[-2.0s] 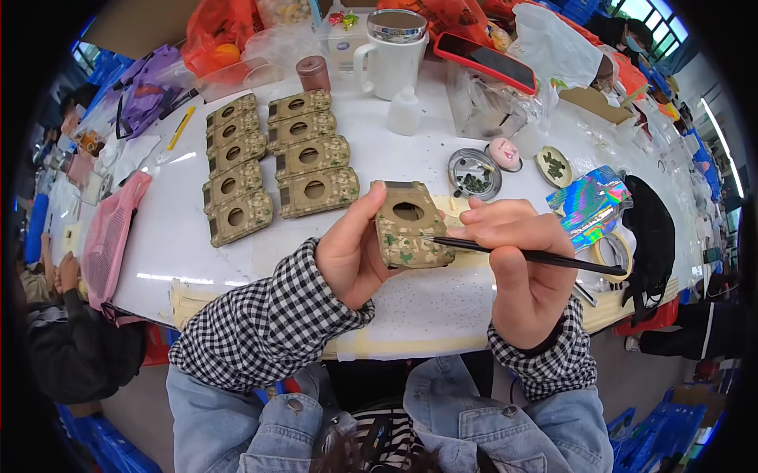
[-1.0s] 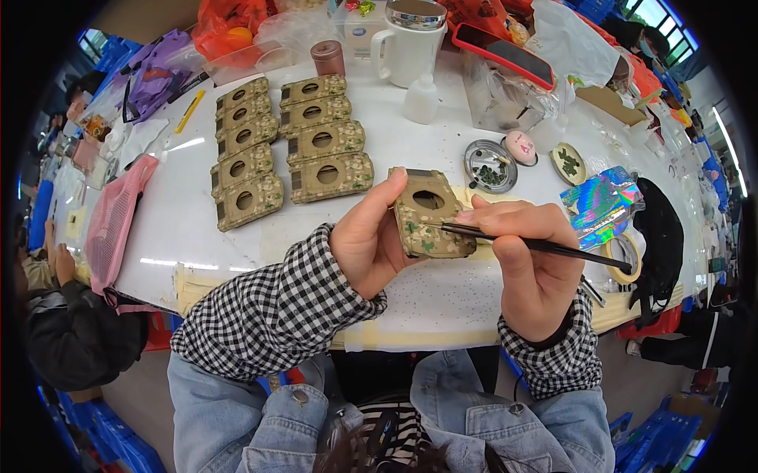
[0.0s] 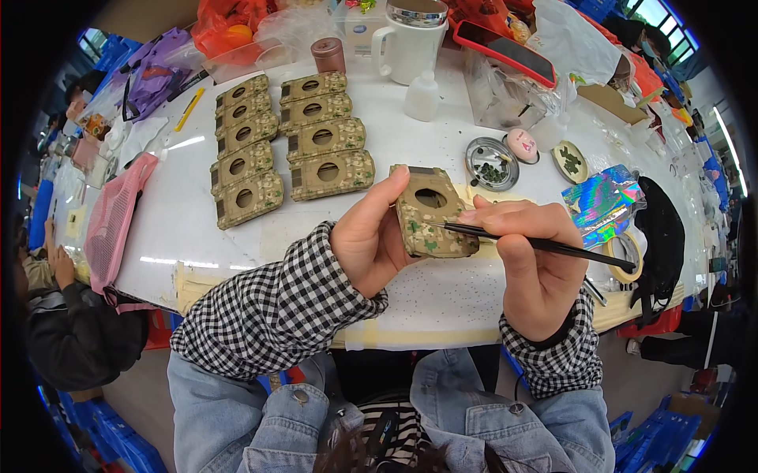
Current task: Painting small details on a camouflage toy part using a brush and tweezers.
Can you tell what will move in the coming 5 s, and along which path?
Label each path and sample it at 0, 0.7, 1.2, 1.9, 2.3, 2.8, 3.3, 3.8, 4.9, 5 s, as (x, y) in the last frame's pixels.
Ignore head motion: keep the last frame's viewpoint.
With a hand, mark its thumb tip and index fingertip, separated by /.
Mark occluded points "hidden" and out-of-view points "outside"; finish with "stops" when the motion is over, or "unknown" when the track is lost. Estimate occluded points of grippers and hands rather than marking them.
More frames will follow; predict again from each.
black tweezers: (533, 242) (534, 244) (533, 245) (530, 257) (529, 260) (524, 271) (523, 275) hidden (541, 240) (541, 240)
left hand: (391, 163)/(446, 180) (391, 163)/(447, 179) (395, 164)/(451, 181) (393, 165)/(448, 180) (393, 164)/(447, 179) (394, 166)/(448, 181) (395, 166)/(450, 181) (395, 167)/(450, 181) (412, 195)/(429, 176) (409, 196)/(427, 178)
right hand: (492, 242)/(484, 223) (494, 243)/(486, 223) (493, 244)/(485, 224) (482, 259)/(481, 232) (477, 264)/(482, 235) (464, 279)/(478, 243) (463, 280)/(477, 245) unknown

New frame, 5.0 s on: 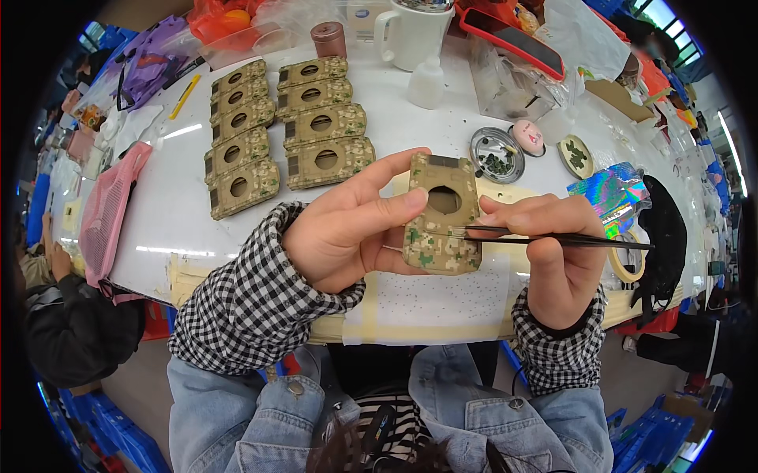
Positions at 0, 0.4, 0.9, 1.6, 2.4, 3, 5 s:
black tweezers: (553, 239) (540, 235) (539, 236) (538, 237) (537, 240) hidden hidden
left hand: (414, 187)/(431, 168) (425, 195)/(438, 173) (427, 195)/(441, 171) (423, 195)/(437, 172) (425, 193)/(439, 170) (423, 193)/(440, 171) (420, 186)/(439, 170)
right hand: (528, 250)/(516, 220) (507, 240)/(497, 225) stops

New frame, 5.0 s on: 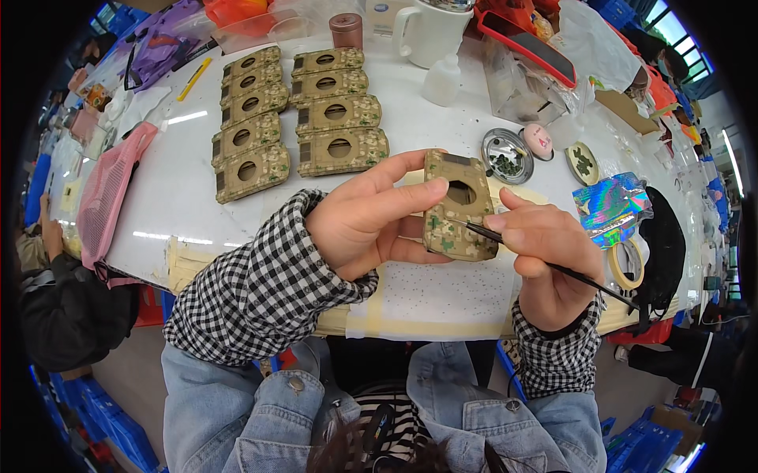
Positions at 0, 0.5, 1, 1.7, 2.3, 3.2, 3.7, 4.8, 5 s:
camouflage toy tank hull: (459, 206) (459, 207) (458, 207) (458, 207) (458, 207) (450, 196) (438, 185) (454, 199) (455, 203)
black tweezers: hidden (544, 265) (542, 266) (547, 257) (573, 252) (604, 246) (563, 250) (567, 253) (555, 251)
small needle applicator with yellowish handle: hidden hidden hidden hidden hidden (569, 217) (528, 215) (523, 233) (510, 236)
left hand: (437, 179)/(452, 166) (435, 179)/(451, 167) (436, 178)/(453, 168) (439, 179)/(455, 170) (439, 181)/(453, 170) (420, 166)/(451, 173) (409, 160)/(434, 164) (448, 193)/(432, 135) (447, 197)/(431, 143)

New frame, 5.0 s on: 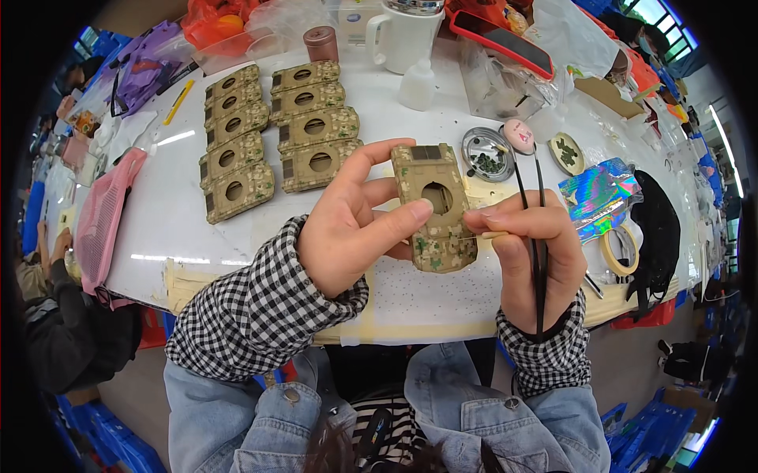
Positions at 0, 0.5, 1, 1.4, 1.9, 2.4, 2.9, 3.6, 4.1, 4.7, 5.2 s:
camouflage toy tank hull: (435, 207) (434, 208) (433, 208) (433, 207) (424, 202) (431, 212) (433, 213) (433, 213) (427, 209) (415, 206) (412, 205)
black tweezers: (537, 246) (532, 244) (531, 244) (537, 243) (538, 233) (553, 253) (534, 249) (535, 248) (545, 237) (545, 295) (540, 289)
small needle applicator with yellowish handle: (489, 235) (484, 233) (484, 232) (492, 230) (502, 204) (508, 232) (488, 228) (489, 227) (509, 200) (467, 182) (467, 182)
left hand: (424, 203)/(408, 149) (425, 203)/(408, 150) (427, 203)/(409, 150) (425, 203)/(408, 150) (411, 195)/(398, 150) (410, 203)/(411, 165) (415, 201)/(414, 168) (412, 200)/(416, 168) (404, 198)/(412, 165) (393, 188)/(403, 159) (392, 183)/(402, 157)
right hand: (485, 236)/(495, 219) (480, 236)/(490, 220) (479, 235)/(488, 218) (493, 231)/(499, 215) (514, 208)/(523, 200) (510, 236)/(519, 218) (492, 229)/(496, 218) (494, 227)/(497, 216) (517, 203)/(526, 197) (518, 294)/(520, 274) (517, 287)/(508, 284)

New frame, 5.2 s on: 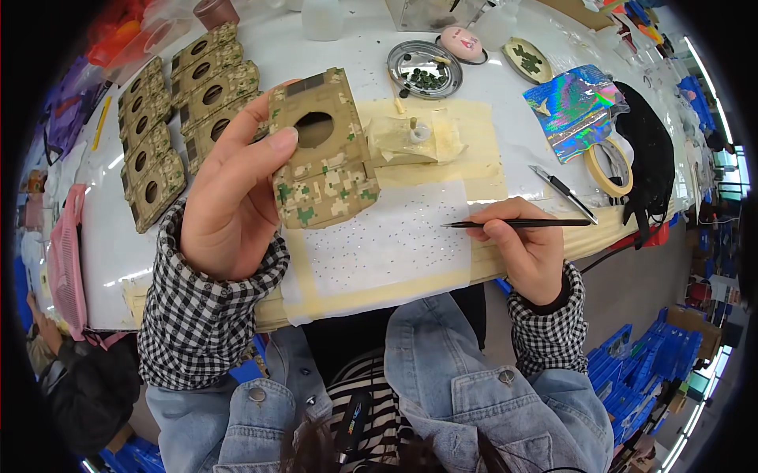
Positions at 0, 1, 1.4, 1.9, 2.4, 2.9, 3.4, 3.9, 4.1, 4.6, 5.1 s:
camouflage toy tank hull: (321, 148) (319, 149) (318, 149) (317, 149) (329, 158) (365, 196) (326, 132) (312, 126) (316, 130) (318, 135) (318, 136)
black tweezers: (519, 222) (496, 276) (498, 274) (520, 247) (551, 205) (524, 219) (595, 180) (511, 262) (514, 237) (510, 221) (509, 221)
left hand: (276, 129)/(304, 95) (273, 130)/(300, 96) (272, 131)/(302, 95) (271, 132)/(301, 95) (289, 150)/(317, 102) (336, 165)/(361, 196) (300, 128)/(316, 133) (242, 110)/(268, 131) (251, 111)/(281, 127) (246, 106)/(287, 128) (242, 105)/(286, 128)
right hand: (489, 223)/(478, 220) (461, 275)/(467, 249) (465, 269)/(467, 243) (485, 243)/(485, 224) (543, 199)/(519, 194) (452, 243)/(445, 185) (597, 189)/(561, 142) (473, 265)/(475, 242) (480, 242)/(476, 228) (477, 225)/(469, 219) (476, 226)/(469, 221)

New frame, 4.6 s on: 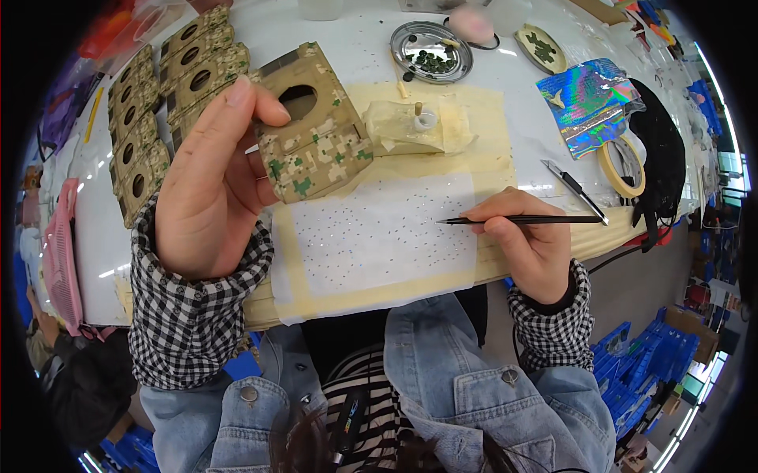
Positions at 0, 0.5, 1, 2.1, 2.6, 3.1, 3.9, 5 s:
camouflage toy tank hull: (310, 122) (310, 123) (312, 123) (311, 124) (312, 124) (319, 126) (329, 131) (345, 143)
black tweezers: (521, 220) (519, 220) hidden (519, 219) (520, 219) (519, 219) (570, 117) (501, 96)

